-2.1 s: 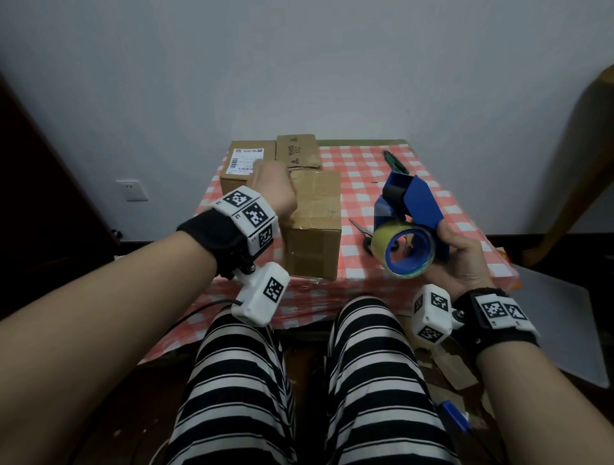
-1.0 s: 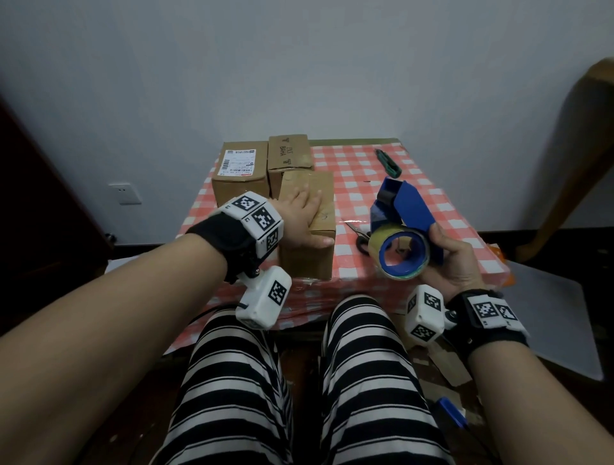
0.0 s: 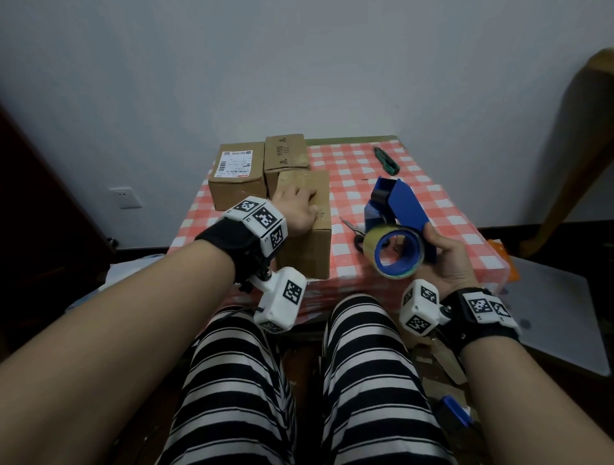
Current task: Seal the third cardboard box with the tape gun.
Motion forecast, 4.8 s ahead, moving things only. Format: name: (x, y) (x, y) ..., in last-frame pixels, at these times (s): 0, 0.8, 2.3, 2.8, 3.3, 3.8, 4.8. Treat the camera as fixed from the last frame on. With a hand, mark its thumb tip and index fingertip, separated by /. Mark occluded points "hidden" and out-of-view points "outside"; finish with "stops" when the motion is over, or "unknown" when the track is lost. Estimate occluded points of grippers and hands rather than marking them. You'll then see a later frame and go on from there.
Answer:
plain taped cardboard box: (306, 228) (306, 228) (294, 236) (297, 238) stops
blue tape gun with tape roll: (396, 226) (395, 227) (372, 202) (371, 200) (366, 194) (364, 194) (361, 200)
left hand: (314, 205)/(310, 188) (329, 206)/(310, 191) (288, 230)/(288, 192) (308, 222)/(324, 209) (314, 208)/(316, 207) (314, 205)/(317, 206) (312, 199)/(311, 196)
right hand: (420, 222)/(402, 216) (419, 220)/(401, 218) (394, 189)/(379, 191) (393, 193)/(370, 190) (387, 186)/(368, 183) (384, 185)/(368, 185) (380, 186)/(368, 190)

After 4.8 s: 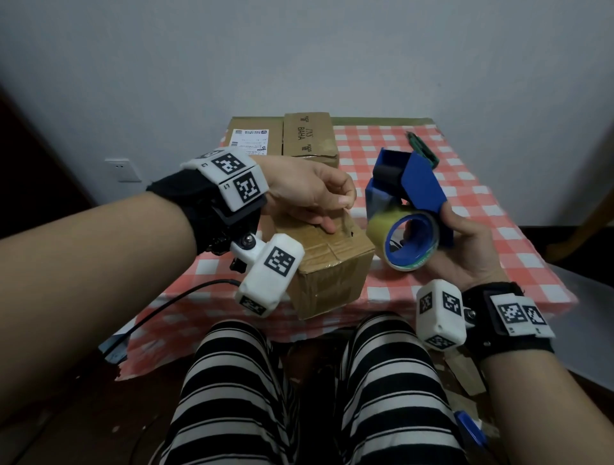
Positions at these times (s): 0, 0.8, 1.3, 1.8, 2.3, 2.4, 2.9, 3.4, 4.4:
blue tape gun with tape roll: (406, 208) (413, 200) (423, 199) (415, 187) (415, 186) (416, 186) (418, 191) (422, 195) (423, 195)
left hand: (348, 207)/(349, 206) (340, 216)/(364, 215) (335, 215)/(361, 208) (335, 225)/(349, 222) (341, 234)/(355, 226) (343, 234)/(355, 227) (345, 237)/(350, 231) stops
right hand: (440, 198)/(411, 193) (455, 187)/(424, 185) (471, 188)/(432, 179) (458, 180)/(421, 173) (455, 173)/(422, 165) (456, 173)/(422, 165) (465, 175)/(427, 170) (469, 179)/(435, 175) (467, 180)/(430, 176)

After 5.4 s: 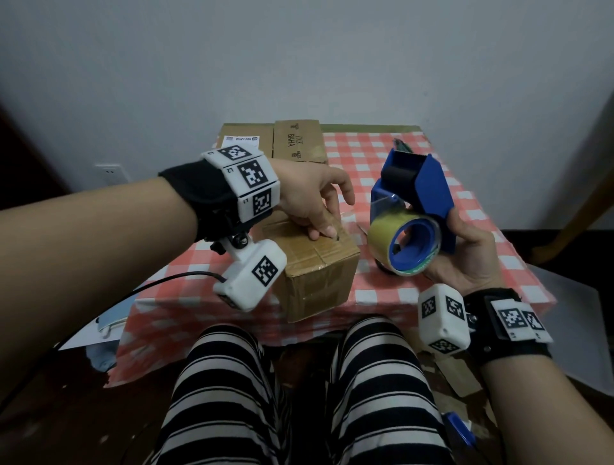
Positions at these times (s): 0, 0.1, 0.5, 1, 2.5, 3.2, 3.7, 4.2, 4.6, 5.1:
plain taped cardboard box: (315, 265) (315, 265) (315, 265) (315, 265) (315, 265) (308, 261) (305, 252) stops
blue tape gun with tape roll: (411, 212) (410, 213) (409, 217) (407, 219) (406, 222) (400, 214) (364, 216) (365, 217) (364, 203) (354, 199)
left hand: (333, 235)/(351, 205) (333, 234)/(352, 207) (327, 221)/(346, 206) (346, 239)/(351, 216) (355, 232)/(348, 215) (320, 215)/(332, 203) (337, 197)/(314, 137) (351, 199)/(332, 177) (363, 179)/(324, 189) (344, 171)/(309, 191)
right hand: (445, 206)/(413, 198) (444, 207)/(412, 197) (443, 212)/(407, 201) (439, 211)/(406, 203) (437, 218)/(407, 207) (429, 199)/(414, 191) (375, 201)/(372, 197) (380, 199)/(378, 182) (412, 209)/(408, 218) (381, 263)/(406, 259)

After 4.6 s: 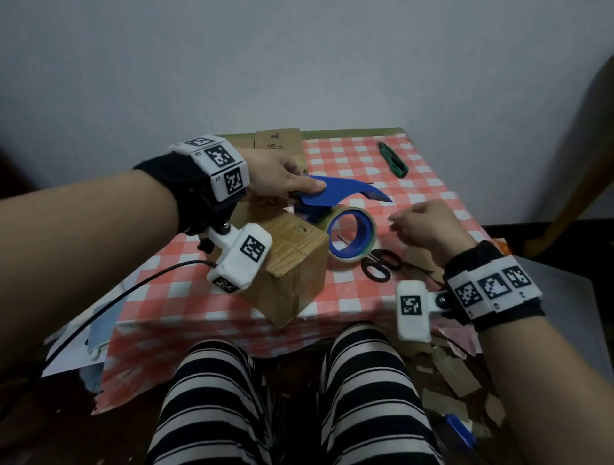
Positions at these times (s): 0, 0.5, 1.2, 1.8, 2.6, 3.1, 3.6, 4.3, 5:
blue tape gun with tape roll: (341, 212) (332, 208) (330, 199) (334, 198) (338, 193) (337, 190) (328, 170) (325, 162) (322, 160)
black-handled scissors: (374, 259) (371, 262) (413, 235) (391, 267) (339, 244) (345, 244) (354, 245) (354, 254) (349, 265)
left hand: (336, 188)/(302, 199) (320, 181)/(288, 201) (315, 172)/(286, 202) (320, 174)/(286, 199) (320, 171)/(286, 198) (322, 166)/(291, 201) (307, 147)/(284, 184) (287, 142)/(288, 175) (286, 136)/(289, 170)
right hand: (392, 214)/(388, 222) (364, 269)/(389, 264) (401, 238)/(416, 255) (366, 261)/(400, 285) (323, 230)/(355, 259) (331, 241)/(369, 260) (344, 247)/(370, 265) (358, 258)/(351, 252) (305, 213)/(309, 230)

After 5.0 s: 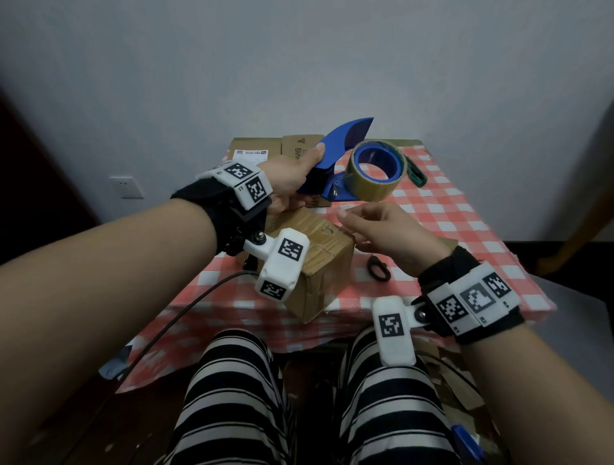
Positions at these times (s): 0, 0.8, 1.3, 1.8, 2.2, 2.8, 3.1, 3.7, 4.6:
blue tape gun with tape roll: (353, 164) (356, 164) (355, 163) (358, 163) (363, 166) (362, 163) (360, 163) (353, 156) (349, 150)
right hand: (337, 211)/(339, 228) (325, 223)/(330, 235) (326, 215)/(322, 227) (326, 219)/(321, 228) (332, 236)/(320, 237) (347, 220)/(345, 219) (333, 220)/(328, 233) (346, 196)/(349, 212) (331, 199)/(328, 208)

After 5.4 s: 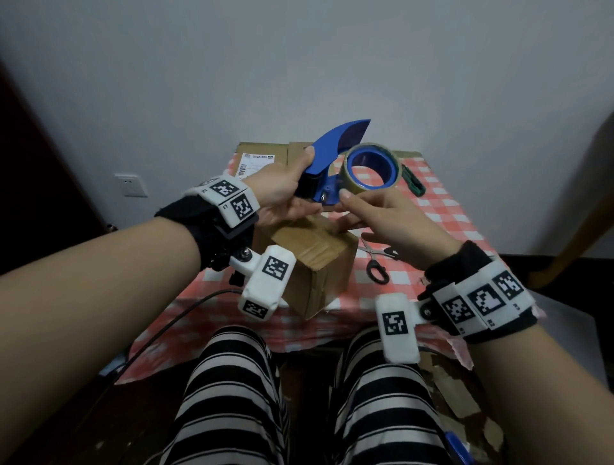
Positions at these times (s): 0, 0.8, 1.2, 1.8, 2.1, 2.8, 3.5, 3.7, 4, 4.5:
blue tape gun with tape roll: (347, 165) (367, 184) (385, 184) (414, 211) (409, 208) (415, 218) stops
black-handled scissors: (378, 259) (378, 259) (378, 259) (378, 259) (378, 259) (378, 259) (381, 265) (380, 262) (375, 218) (330, 214)
left hand: (314, 147)/(318, 174) (332, 164)/(329, 199) (345, 153)/(332, 186) (333, 167)/(322, 197) (334, 170)/(322, 198) (320, 194)/(320, 190) (309, 228)/(315, 211) (305, 231)/(318, 214) (320, 208)/(318, 203) (337, 186)/(334, 210)
right hand: (341, 187)/(331, 212) (391, 163)/(379, 170) (415, 176)/(398, 173) (421, 227)/(415, 217) (418, 217)/(421, 212) (396, 245)/(398, 247) (381, 276)/(399, 269) (383, 268)/(398, 265) (374, 222)/(371, 224) (327, 212)/(335, 203)

